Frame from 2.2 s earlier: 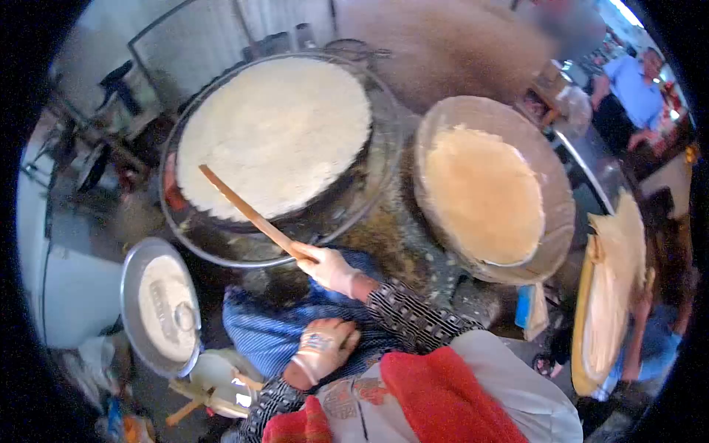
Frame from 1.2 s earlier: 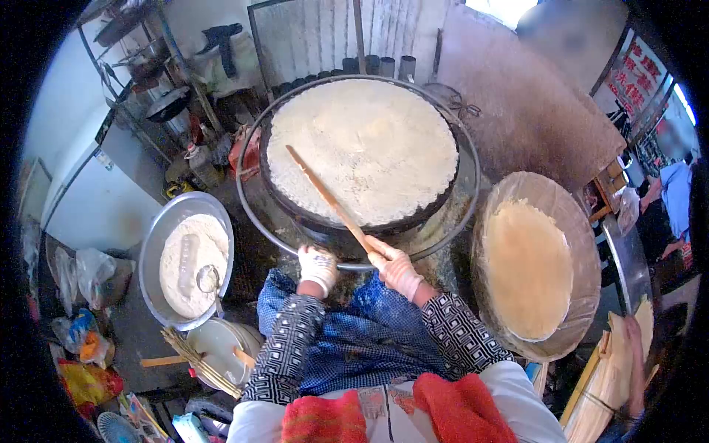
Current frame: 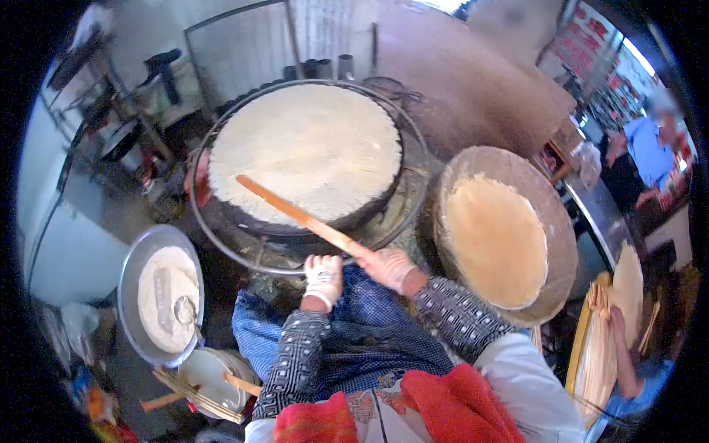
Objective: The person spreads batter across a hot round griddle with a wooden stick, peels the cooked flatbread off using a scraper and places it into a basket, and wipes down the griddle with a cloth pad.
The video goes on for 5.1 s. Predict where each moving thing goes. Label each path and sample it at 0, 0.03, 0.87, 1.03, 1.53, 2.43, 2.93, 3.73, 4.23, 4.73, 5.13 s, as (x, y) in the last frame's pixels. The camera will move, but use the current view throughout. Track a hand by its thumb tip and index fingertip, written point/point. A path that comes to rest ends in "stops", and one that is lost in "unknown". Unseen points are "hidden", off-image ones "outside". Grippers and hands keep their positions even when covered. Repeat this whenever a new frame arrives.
short wooden spreading stick: (304, 218) (319, 215) (378, 122) (384, 119) (399, 186) (244, 401) (253, 412) stops
long flat wooden stick: (243, 384) (243, 384) hidden hidden hidden hidden (275, 423) (331, 255) (404, 202) (395, 206) (397, 225)
round rotating griddle with ring rail: (307, 174) (307, 174) (313, 190) (311, 186) (308, 174) stops
left hand: (337, 270)/(335, 264) (335, 272)/(335, 267) (215, 263)/(217, 262) (210, 246)/(209, 244) (245, 261)/(242, 265) (359, 352)/(356, 345) (369, 348)/(364, 338) (343, 353)/(342, 338) (382, 319)/(380, 300) (416, 255)/(424, 221) (433, 249)/(437, 217)
right hand: (361, 260)/(351, 243) (374, 258)/(363, 241) (406, 158)/(405, 149) (405, 154)/(406, 149) (427, 238)/(428, 213) (241, 412)/(250, 408) (300, 435)/(283, 430) (397, 407)/(371, 389) (433, 334)/(433, 332) (454, 337)/(442, 311) (461, 323)/(458, 308)

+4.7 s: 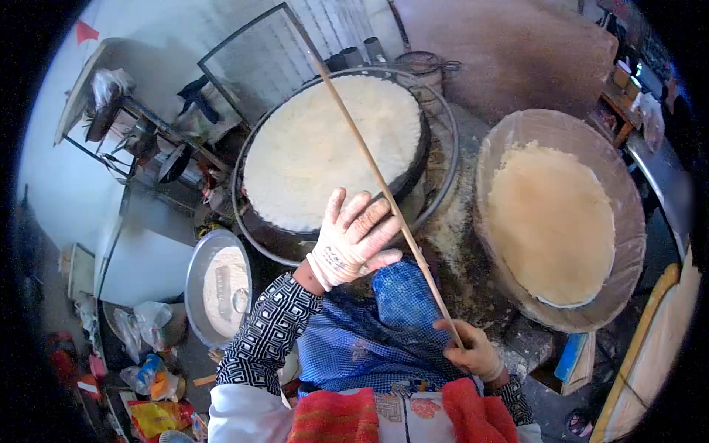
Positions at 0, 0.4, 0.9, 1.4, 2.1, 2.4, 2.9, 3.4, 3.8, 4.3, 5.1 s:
long flat wooden stick: (388, 199) (400, 218) (406, 223) (286, 252) (333, 195) (281, 224) (273, 231) (342, 226) (411, 208) (332, 226) (357, 193)
left hand: (393, 259)/(393, 221) (428, 248)/(432, 209) (408, 227)/(398, 183) (279, 250)/(260, 225) (335, 196)/(323, 166) (279, 225)/(262, 200) (292, 268)/(282, 257) (354, 252)/(337, 215) (412, 207)/(401, 172) (335, 225)/(320, 195) (358, 198)/(351, 165)
right hand: (444, 353)/(441, 319) (476, 331)/(477, 313) (443, 313)/(449, 293) (339, 295)/(334, 270) (368, 260)/(374, 248) (331, 277)/(332, 261) (326, 283)/(328, 264) (415, 323)/(419, 292) (443, 307)/(442, 287) (383, 299)/(382, 285) (376, 273)/(384, 261)

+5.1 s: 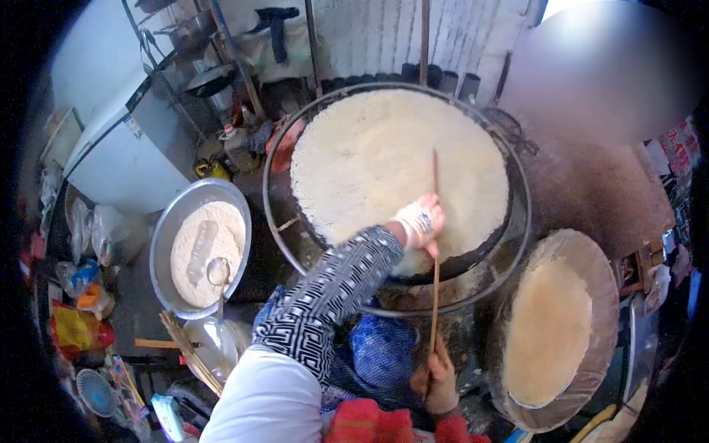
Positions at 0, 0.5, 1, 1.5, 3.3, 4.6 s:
long flat wooden stick: (436, 255) (323, 255) (449, 222) (479, 312) (370, 284) (322, 277)
left hand: (430, 256)/(436, 215) (316, 259)/(306, 211) (308, 282)/(305, 265) (477, 339)/(503, 295) (410, 380)/(409, 368) (305, 264)/(291, 224)
right hand: (431, 353)/(432, 335) (372, 343)/(374, 317) (464, 307)/(477, 284) (451, 420)/(465, 402) (399, 357)/(402, 332) (371, 357)/(374, 331)

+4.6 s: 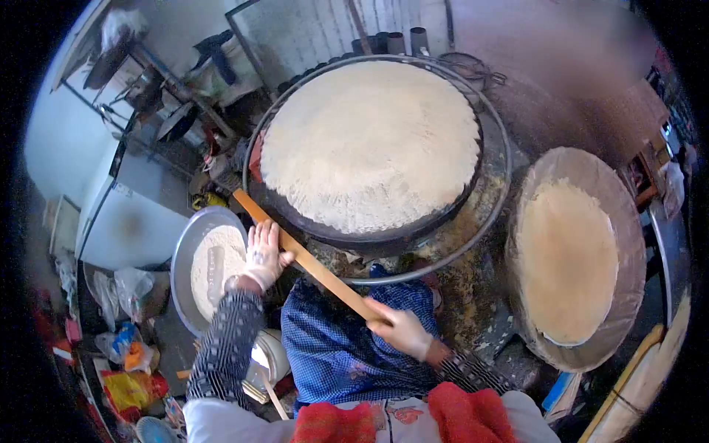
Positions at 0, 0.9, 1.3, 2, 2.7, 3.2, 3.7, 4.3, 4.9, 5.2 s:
long flat wooden stick: (308, 261) (352, 187) (311, 275) (405, 277) (409, 176) (279, 360) (235, 390) hidden hidden hidden
blue scraper: (557, 388) (557, 388) (557, 388) (557, 388) (557, 388) (557, 388) (557, 388) (557, 388) (532, 362) (505, 336)
left hand: (294, 255)/(272, 223) (346, 182)/(335, 149) (302, 275)/(273, 236) (404, 282)/(384, 232) (312, 278)/(309, 277) (419, 316)/(408, 296) (361, 325)/(347, 309) (327, 312)/(317, 297) (342, 317)/(322, 299) (333, 313)/(315, 298)
right hand: (372, 327)/(368, 300) (391, 262)/(395, 245) (385, 340)/(382, 315) (457, 375)/(458, 353) (465, 253)/(467, 231) (376, 377)/(367, 359) (268, 432)/(248, 399) (511, 377)/(522, 371) (528, 386)/(535, 388) (494, 352)/(494, 344)

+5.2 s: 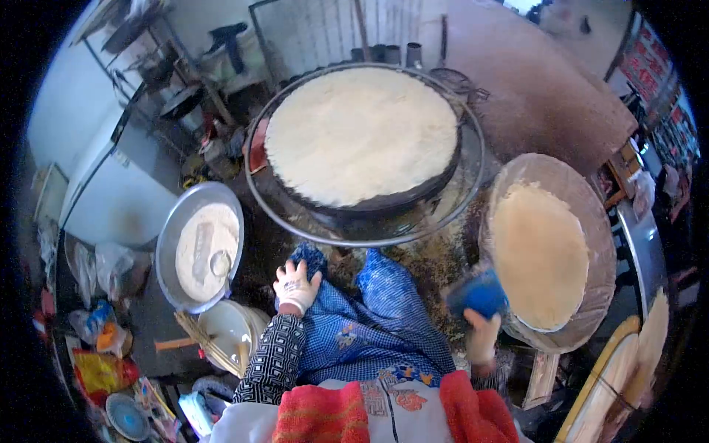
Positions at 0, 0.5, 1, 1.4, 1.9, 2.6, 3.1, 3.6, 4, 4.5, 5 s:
blue scraper: (476, 295) (357, 221) (358, 212) (362, 210) (368, 214) (348, 209) (341, 202) (320, 200) (314, 203) (297, 191) (299, 177)
round rotating griddle with ring rail: (363, 154) (363, 154) (363, 154) (357, 163) (350, 158) (350, 158) (350, 158) (350, 158) (350, 158) (345, 157) (340, 160)
left hand: (319, 277)/(302, 263) (310, 274)/(294, 258) (238, 191)/(234, 169) (250, 197)/(253, 188) (338, 274)/(346, 248) (311, 279)/(298, 267) (315, 276)/(302, 267) (309, 268)/(297, 253) (231, 214)/(232, 192) (330, 250)/(328, 256) (335, 292)/(327, 269)
right hand: (467, 312)/(467, 305) (368, 224)/(369, 218) (370, 213)/(368, 208) (376, 208)/(375, 204) (383, 207)/(383, 206) (369, 200)/(366, 198) (359, 191)/(357, 190) (344, 199)/(335, 192) (340, 203)/(330, 194) (319, 192)/(314, 186) (320, 182)/(318, 175)

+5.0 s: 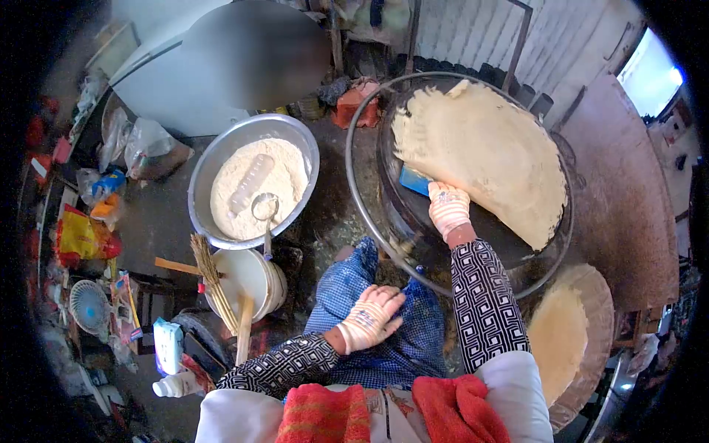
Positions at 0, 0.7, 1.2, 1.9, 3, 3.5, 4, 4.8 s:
blue scraper: (415, 181) (418, 182) (417, 178) (423, 171) (431, 156) (455, 162) hidden hidden
thin round flatbread: (482, 158) (473, 154) (479, 153) (490, 159) (490, 174) (498, 188) (483, 196) (511, 182)
left hand: (399, 322)/(405, 296) (358, 217)/(361, 201) (423, 322)/(430, 305) (423, 317)/(416, 309) (367, 304)/(360, 277) (359, 310)/(355, 284) (357, 314)/(354, 288) (384, 315)/(386, 287)
right hand: (434, 198)/(433, 188) (439, 199)/(436, 190) (436, 195)/(435, 185) (440, 187)/(442, 179) (445, 174)/(446, 169) (462, 176)/(463, 174) (478, 209)/(482, 205) outside

